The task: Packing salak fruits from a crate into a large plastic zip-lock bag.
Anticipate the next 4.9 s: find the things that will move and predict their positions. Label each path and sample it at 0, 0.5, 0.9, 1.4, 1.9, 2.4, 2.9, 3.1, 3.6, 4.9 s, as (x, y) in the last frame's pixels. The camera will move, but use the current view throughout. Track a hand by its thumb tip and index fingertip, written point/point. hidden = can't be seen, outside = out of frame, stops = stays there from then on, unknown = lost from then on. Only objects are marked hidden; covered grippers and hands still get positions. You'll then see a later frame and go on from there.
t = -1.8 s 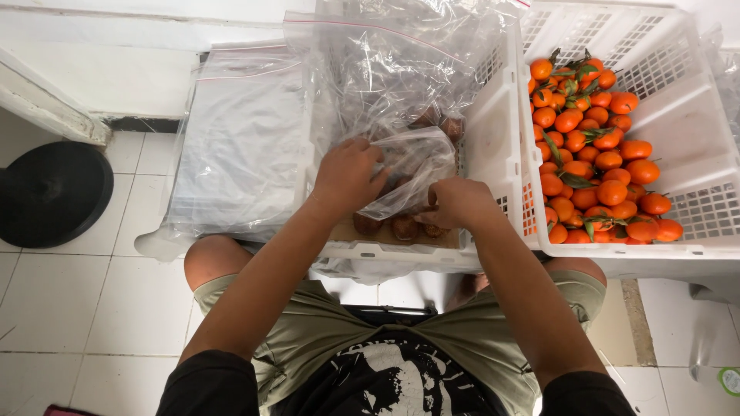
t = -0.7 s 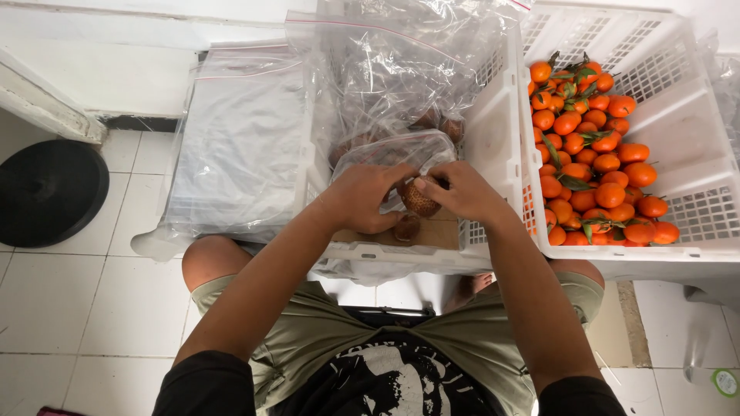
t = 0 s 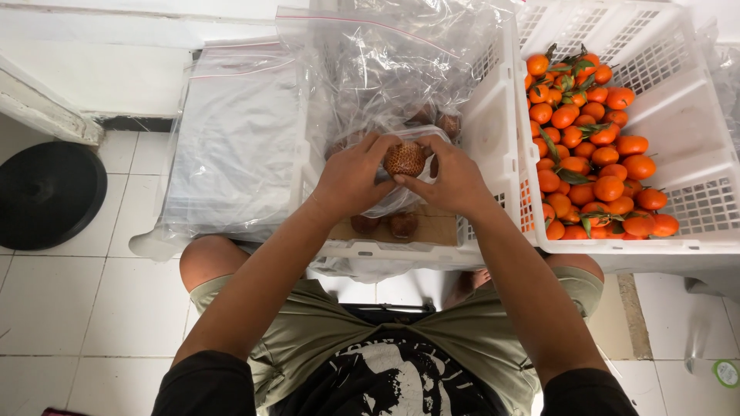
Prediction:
clear zip-lock bag with salak: (395, 176) (397, 177) (400, 176) (402, 177) (399, 181) (407, 168) (413, 156) (418, 154) (412, 156) (408, 157)
brown scaly salak fruit: (404, 159) (401, 162) (401, 162) (401, 162) (400, 166) (392, 176) (392, 166) (395, 169) (394, 171) (403, 180)
left hand: (394, 181)/(399, 143) (387, 190)/(380, 158) (388, 190)/(378, 160) (382, 174)/(372, 150) (374, 179)/(358, 145) (362, 157)/(357, 157) (359, 128)/(340, 134) (368, 145)/(345, 129) (354, 135)/(349, 122) (335, 139)/(334, 140)
right hand: (398, 180)/(416, 145) (416, 175)/(429, 149) (428, 162)/(436, 165) (436, 157)/(450, 146) (434, 160)/(446, 152) (462, 133)/(467, 134) (475, 126)/(489, 132) (486, 125)/(492, 130) (476, 128)/(475, 126) (499, 136)/(504, 133)

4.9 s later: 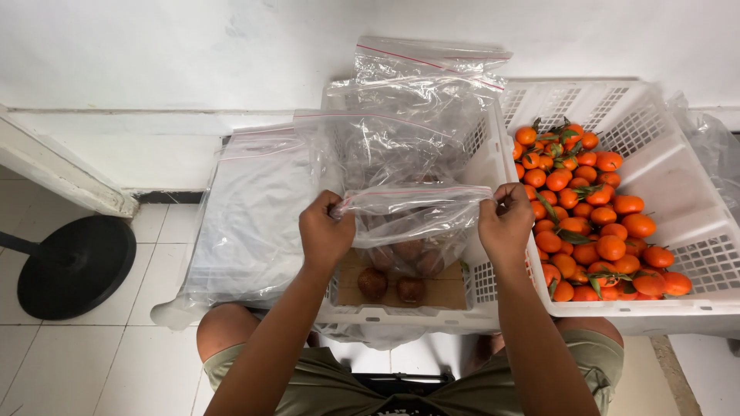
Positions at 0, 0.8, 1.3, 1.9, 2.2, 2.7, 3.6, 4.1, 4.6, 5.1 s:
left hand: (343, 212)/(342, 212) (369, 224)/(359, 219) (370, 236)/(354, 234) (328, 206)/(329, 207) (323, 201)/(331, 207) (320, 207)/(325, 209) (329, 201)/(340, 208) (308, 209)/(317, 212) (293, 196)/(303, 200) (312, 195)/(323, 198)
right hand: (494, 202)/(498, 200) (486, 207)/(487, 189) (491, 207)/(495, 223) (476, 233)/(475, 219) (484, 211)/(492, 215) (492, 211)/(505, 209) (524, 206)/(540, 209) (505, 213)/(528, 223) (475, 256)/(475, 199) (532, 194)/(512, 195)

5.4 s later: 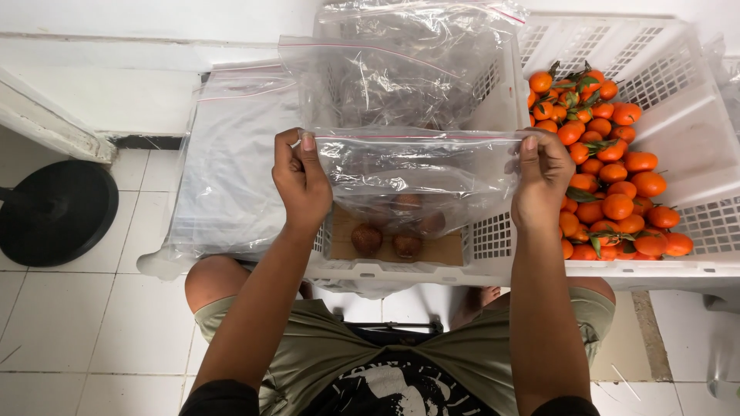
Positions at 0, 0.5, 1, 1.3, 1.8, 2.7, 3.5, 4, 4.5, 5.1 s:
clear zip-lock bag with salak: (416, 180) (423, 203) (426, 207) (427, 207) (428, 208) (427, 210) stops
left hand: (302, 142)/(314, 142) (377, 161)/(379, 172) (388, 171)/(388, 182) (397, 179)/(393, 183) (391, 176)/(391, 185) (389, 176)/(391, 187) (386, 175)/(388, 183) (397, 181)/(392, 182) (390, 177)/(392, 181) (389, 177)/(388, 179)
right hand: (532, 134)/(517, 136) (437, 166)/(436, 155) (408, 185)/(403, 181) (404, 181)/(403, 184) (403, 182)/(406, 188) (403, 185)/(408, 194) stops

